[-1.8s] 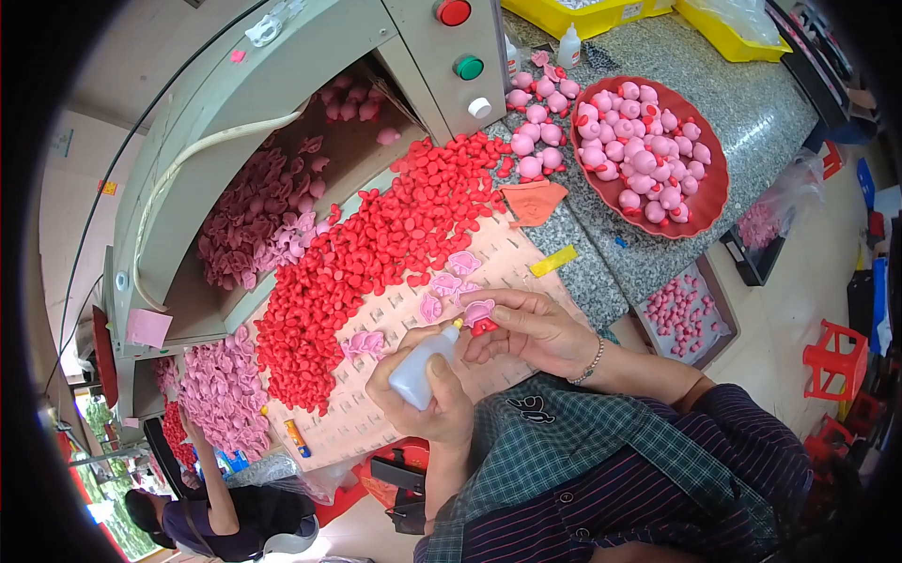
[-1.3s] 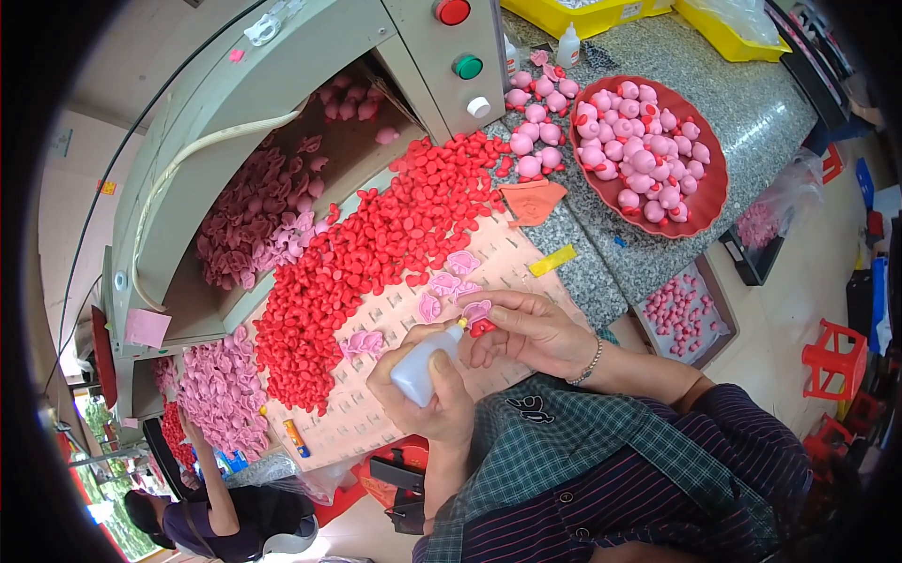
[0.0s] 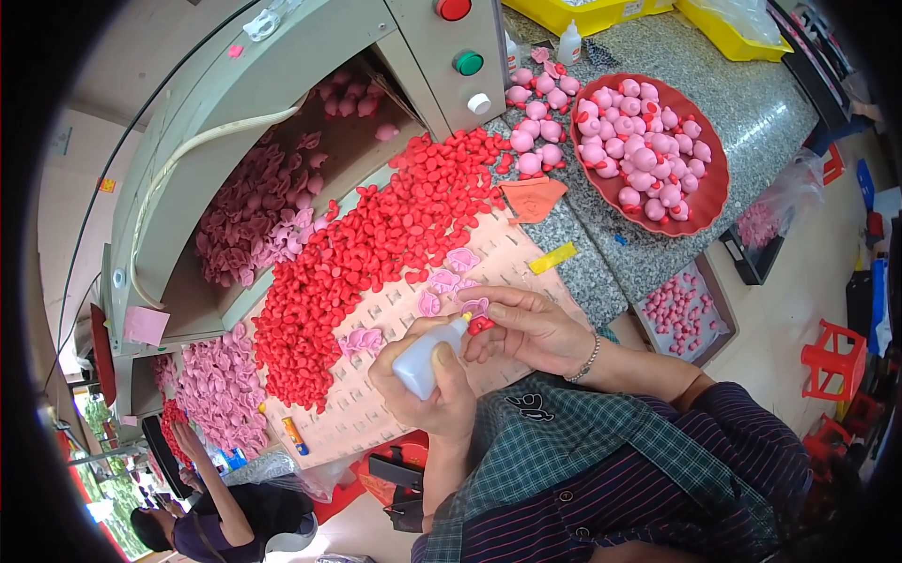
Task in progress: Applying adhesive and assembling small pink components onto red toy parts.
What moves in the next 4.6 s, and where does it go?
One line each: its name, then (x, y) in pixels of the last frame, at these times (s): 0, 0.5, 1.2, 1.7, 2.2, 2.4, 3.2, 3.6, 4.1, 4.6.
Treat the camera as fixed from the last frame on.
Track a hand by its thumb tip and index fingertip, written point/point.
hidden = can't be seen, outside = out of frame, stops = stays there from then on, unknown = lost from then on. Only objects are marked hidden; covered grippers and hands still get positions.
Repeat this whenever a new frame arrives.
white glue bottle with yellow nozzle: (426, 360) (416, 377) (421, 372) stops
pink toy body with red feet: (476, 312) (484, 293) stops
left hand: (437, 342)/(414, 341) (416, 374)/(392, 368) (424, 365)/(398, 363) (426, 365)/(399, 361) (428, 364)/(406, 355) (429, 361)/(405, 353) (433, 361)/(411, 352) (432, 356)/(406, 357) stops
right hand: (498, 301)/(458, 297) (504, 288)/(467, 273) stops

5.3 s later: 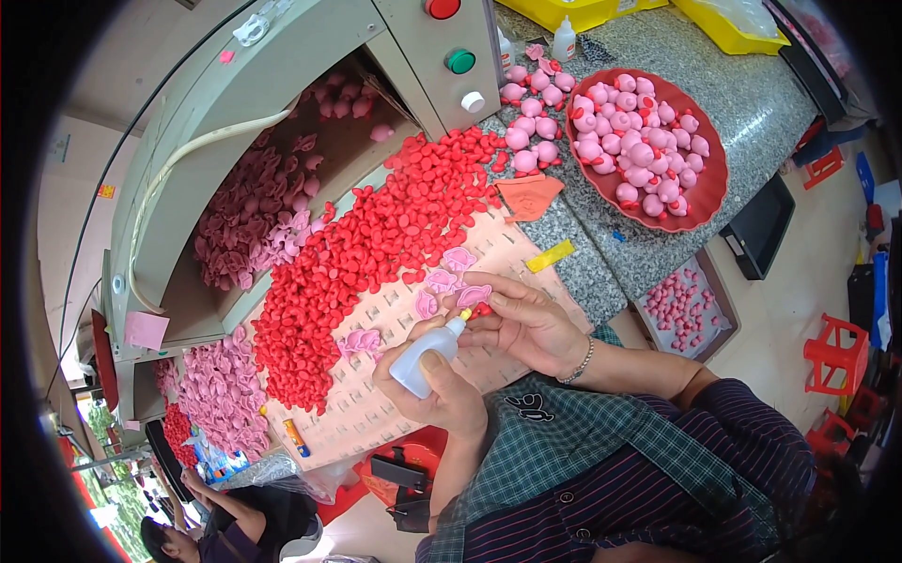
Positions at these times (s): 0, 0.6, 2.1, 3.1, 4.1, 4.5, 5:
white glue bottle with yellow nozzle: (424, 359) (423, 364) (423, 361) (430, 363) (439, 370) stops
left hand: (426, 354)/(406, 343) (424, 359)/(401, 353) (423, 355)/(403, 349) (435, 357)/(413, 347) (448, 360)/(418, 358) stops

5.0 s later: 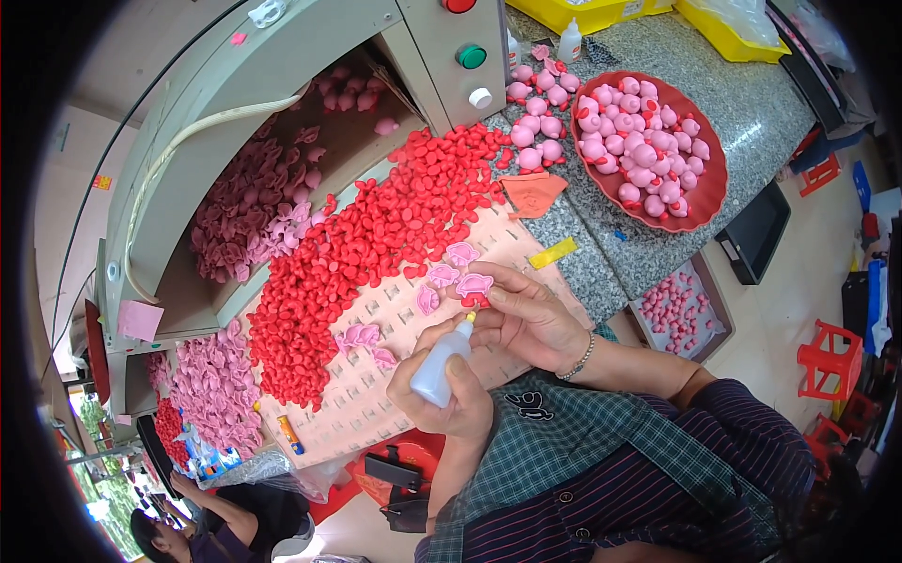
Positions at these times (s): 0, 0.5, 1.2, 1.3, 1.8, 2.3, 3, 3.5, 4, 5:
white glue bottle with yellow nozzle: (441, 366) (435, 368) (438, 369) (427, 369) (427, 333) (452, 310) (443, 303) stops
pink toy body with red feet: (475, 289) (478, 281) (479, 280) (481, 278) (515, 304) (529, 299) (498, 334) (471, 367) (459, 381) (456, 372)
pink toy shell half: (385, 358) (385, 358) (385, 358) (385, 358) (385, 358) (385, 358) (369, 365) (369, 372) (384, 375) (446, 377)
left hand: (453, 357)/(427, 351) (440, 361)/(420, 353) (446, 359)/(423, 356) (440, 358)/(418, 350) (429, 339)/(412, 318) (472, 303)/(446, 292) (377, 370)/(363, 363) (377, 380)/(364, 361) (394, 381)/(376, 365) (459, 390)/(445, 362)
right hand: (498, 290)/(470, 268) (502, 281)/(472, 256) (504, 284)/(475, 255) (503, 281)/(476, 254) (539, 302)/(509, 277) (549, 295)/(521, 268) (519, 338)/(486, 310) (491, 361)/(454, 351) (475, 370)/(440, 368) (472, 368)/(435, 354)

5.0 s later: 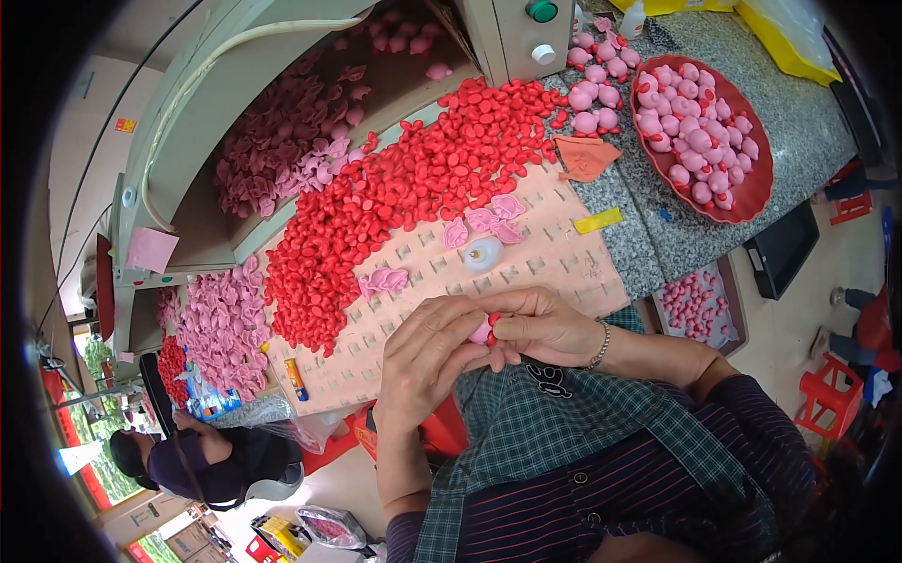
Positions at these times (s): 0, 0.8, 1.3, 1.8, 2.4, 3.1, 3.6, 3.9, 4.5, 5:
pink toy body with red feet: (485, 329) (483, 324) (482, 322) (487, 309) (485, 309) (500, 320) (513, 340) (505, 342) (498, 335) (484, 329)
pink toy shell half: (476, 332) (474, 325) (473, 324) (479, 310) (479, 301) (497, 317) (508, 343) (501, 345) (496, 338) (480, 329)
left hand: (486, 349)/(477, 316) (479, 343)/(475, 309) (480, 343)/(470, 309) (485, 318)/(480, 291) (488, 317)/(477, 294) (495, 339)/(480, 312) (502, 355)/(492, 343) (490, 356)/(482, 347) (484, 349)/(476, 335) (461, 341)/(464, 331)
right hand: (503, 327)/(466, 307) (500, 325)/(466, 305) (497, 323)/(465, 304) (505, 317)/(478, 286) (505, 307)/(477, 286) (514, 325)/(485, 310) (523, 359)/(500, 319) (513, 368)/(491, 330) (501, 357)/(493, 318) (491, 341)/(476, 312)

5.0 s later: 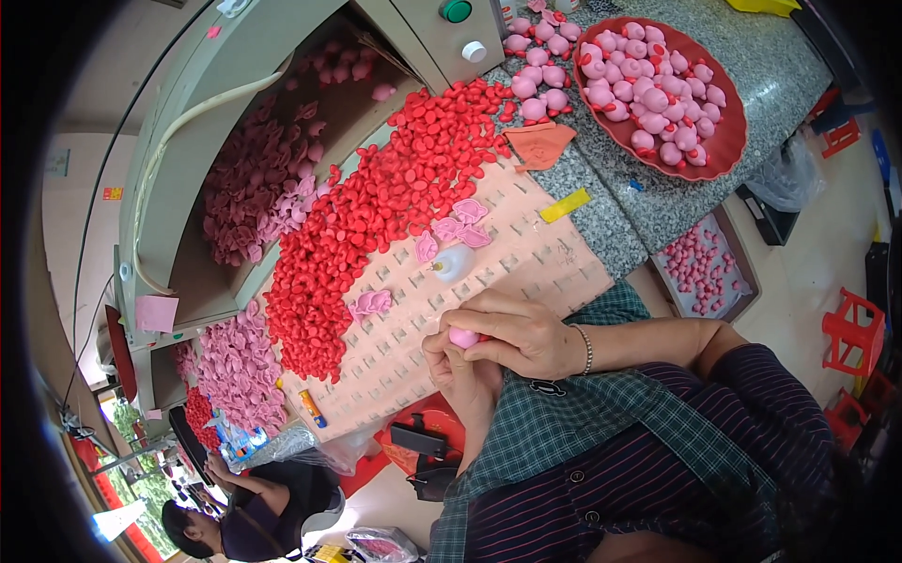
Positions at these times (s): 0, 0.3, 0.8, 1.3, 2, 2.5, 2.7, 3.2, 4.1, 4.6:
pink toy body with red feet: (467, 335) (467, 335) (465, 336) (475, 345) (474, 340) (484, 318) (480, 320) (477, 328) (489, 318) (488, 323)
pink toy shell half: (462, 336) (463, 336) (461, 336) (473, 347) (470, 339) (479, 311) (477, 312) stops
left hand: (449, 350)/(451, 339) (450, 351)/(452, 339) (456, 352)/(450, 335) (470, 357)/(456, 337) (465, 349)/(459, 331) (478, 334)/(463, 308) (480, 330)/(463, 308) (474, 335)/(462, 314) (484, 336)/(471, 332) (483, 339)/(468, 332)
right hand: (474, 346)/(453, 321) (477, 343)/(455, 318) (479, 334)/(456, 322) (493, 343)/(470, 332) (487, 337)/(468, 325) (500, 297)/(474, 300) (498, 304)/(474, 307) (490, 327)/(467, 304) (504, 318)/(478, 305) (500, 321)/(476, 313)

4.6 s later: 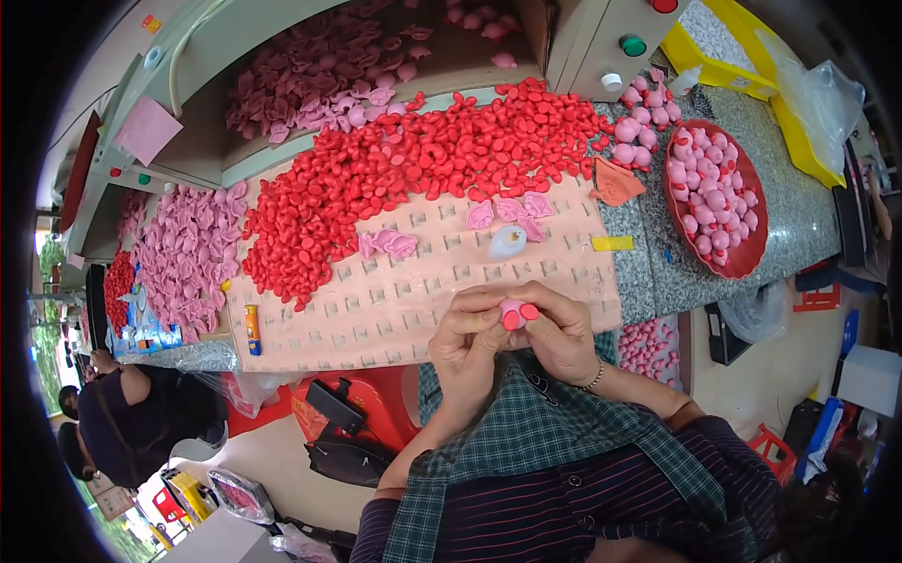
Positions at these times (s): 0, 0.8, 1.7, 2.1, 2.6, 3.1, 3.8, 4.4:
white glue bottle with yellow nozzle: (507, 242) (507, 242) (507, 242) (509, 237) hidden hidden hidden (513, 277)
pink toy body with red feet: (516, 312) (500, 304) (735, 194) hidden hidden hidden hidden hidden
orange cloth: (616, 183) (616, 183) (616, 183) (617, 175) hidden hidden hidden (540, 217)
left hand: (503, 326)/(494, 314) (492, 316)/(483, 302) (492, 270)/(467, 241) (504, 252)/(493, 222) (582, 248)/(589, 225) (618, 272)/(626, 246) (596, 249)/(595, 207) (515, 264)/(522, 260)
right hand: (526, 316)/(508, 299) (514, 315)/(510, 283) (729, 207)/(742, 186) (626, 211)/(628, 192) (579, 200)/(574, 193) (500, 210)/(501, 198) (492, 256)/(489, 238) (573, 246)/(580, 236)

